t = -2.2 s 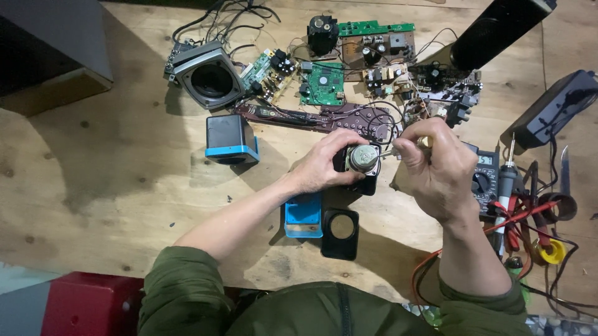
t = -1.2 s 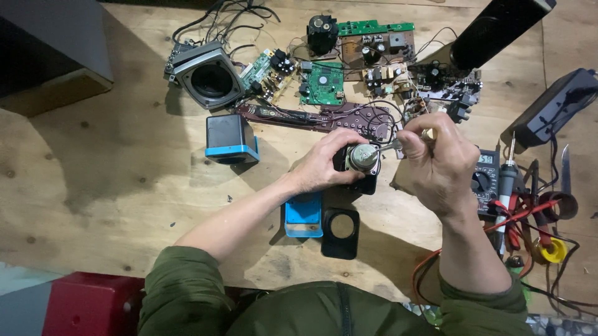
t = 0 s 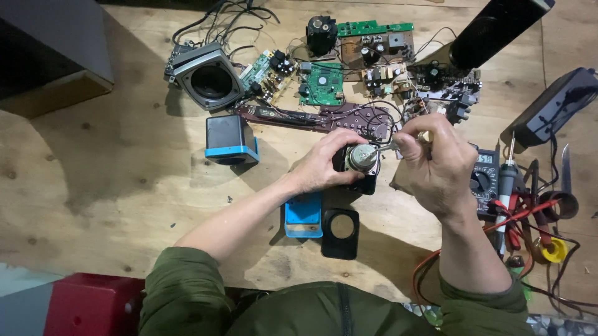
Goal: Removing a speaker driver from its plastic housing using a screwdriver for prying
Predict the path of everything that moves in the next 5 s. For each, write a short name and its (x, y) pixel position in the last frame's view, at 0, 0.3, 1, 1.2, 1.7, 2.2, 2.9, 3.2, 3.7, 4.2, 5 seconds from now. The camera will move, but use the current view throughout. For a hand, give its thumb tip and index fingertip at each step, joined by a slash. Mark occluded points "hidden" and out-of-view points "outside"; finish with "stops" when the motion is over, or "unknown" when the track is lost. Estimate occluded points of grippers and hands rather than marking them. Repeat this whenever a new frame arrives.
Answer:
screwdriver with gold-capped handle: (407, 143) (408, 144) (408, 144) (408, 145) (448, 135) (390, 164) (374, 175) (375, 172) (375, 172) (388, 170) (406, 159)
right hand: (399, 133)/(402, 135) (399, 134)/(403, 137) (399, 134)/(403, 136) (398, 136)/(402, 138) (457, 125)/(451, 125) (375, 163)/(380, 159) (356, 174)/(361, 167) (357, 171)/(362, 162) (358, 170)/(361, 164) (372, 174)/(374, 165) (396, 158)/(398, 155)

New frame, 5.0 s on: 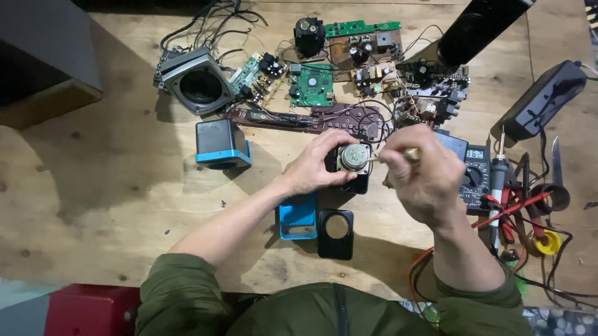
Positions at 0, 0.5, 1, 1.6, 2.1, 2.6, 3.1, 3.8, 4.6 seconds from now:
screwdriver with gold-capped handle: (394, 157) (414, 134) (406, 136) (400, 126) (400, 119) (404, 119) (396, 124) (392, 126) (396, 139)
right hand: (384, 157)/(387, 153) (406, 126)/(410, 128) (401, 126)/(400, 128) (383, 122)/(389, 122) (375, 123)/(379, 119) (382, 117)/(386, 120) (380, 118)/(385, 120) (375, 121)/(375, 124) (375, 132)/(379, 130)

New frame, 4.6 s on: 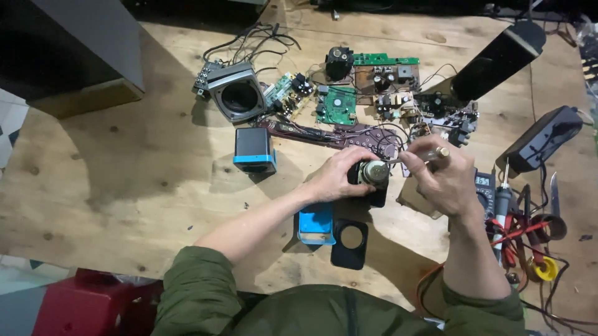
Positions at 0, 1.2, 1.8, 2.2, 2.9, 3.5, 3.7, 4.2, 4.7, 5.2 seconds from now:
screwdriver with gold-capped handle: (420, 158) (418, 159) (419, 160) (441, 158) (427, 157) (431, 157) (425, 154) stops
right hand: (402, 150)/(405, 149) (405, 156)/(403, 153) (404, 155)/(402, 154) (422, 153)/(421, 152) (411, 151)/(411, 153) (413, 152)/(415, 155) (410, 147)/(411, 150) (406, 145)/(405, 147) (415, 146)/(413, 152) (413, 142)/(411, 148)

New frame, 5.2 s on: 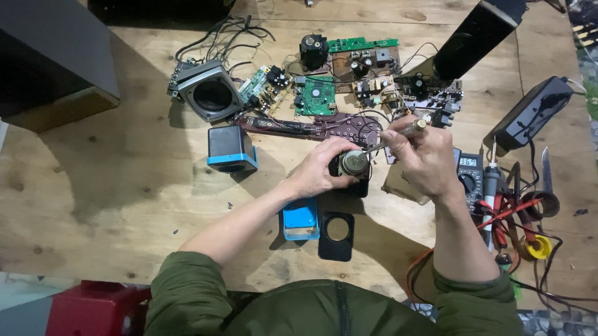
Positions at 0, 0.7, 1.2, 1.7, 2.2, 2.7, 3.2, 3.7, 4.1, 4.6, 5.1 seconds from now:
screwdriver with gold-capped handle: (398, 136) (404, 133) (405, 130) (396, 131) (402, 123) (394, 125) (401, 125) (387, 132) (399, 126) (417, 126) (402, 138)
right hand: (385, 130)/(385, 135) (389, 127)/(386, 132) (389, 124)/(385, 129) (378, 127)/(374, 134) (394, 115)/(384, 125) (395, 115)/(381, 125) (388, 117)/(383, 129) (374, 128)/(369, 133) (387, 118)/(380, 129) (406, 115)/(398, 125) (385, 134)/(387, 137)

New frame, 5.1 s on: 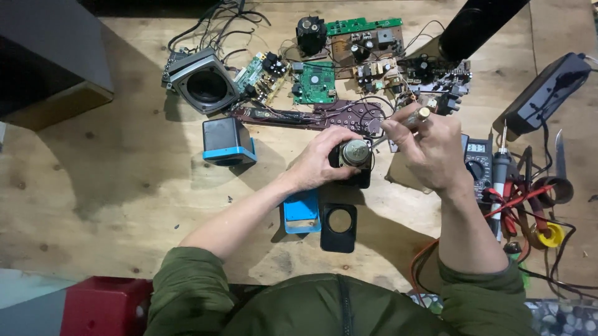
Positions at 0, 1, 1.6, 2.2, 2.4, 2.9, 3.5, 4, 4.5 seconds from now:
screwdriver with gold-capped handle: (404, 126) (403, 131) (404, 133) (374, 153) (372, 158) (399, 155) (397, 154) (410, 147) (399, 153)
right hand: (386, 122)/(388, 125) (383, 127)/(385, 133) (385, 127)/(386, 135) (355, 152)/(355, 151) (353, 156)/(354, 155) (381, 158)/(380, 159) (377, 150)/(379, 155) (396, 140)/(396, 144) (378, 147)/(383, 149)

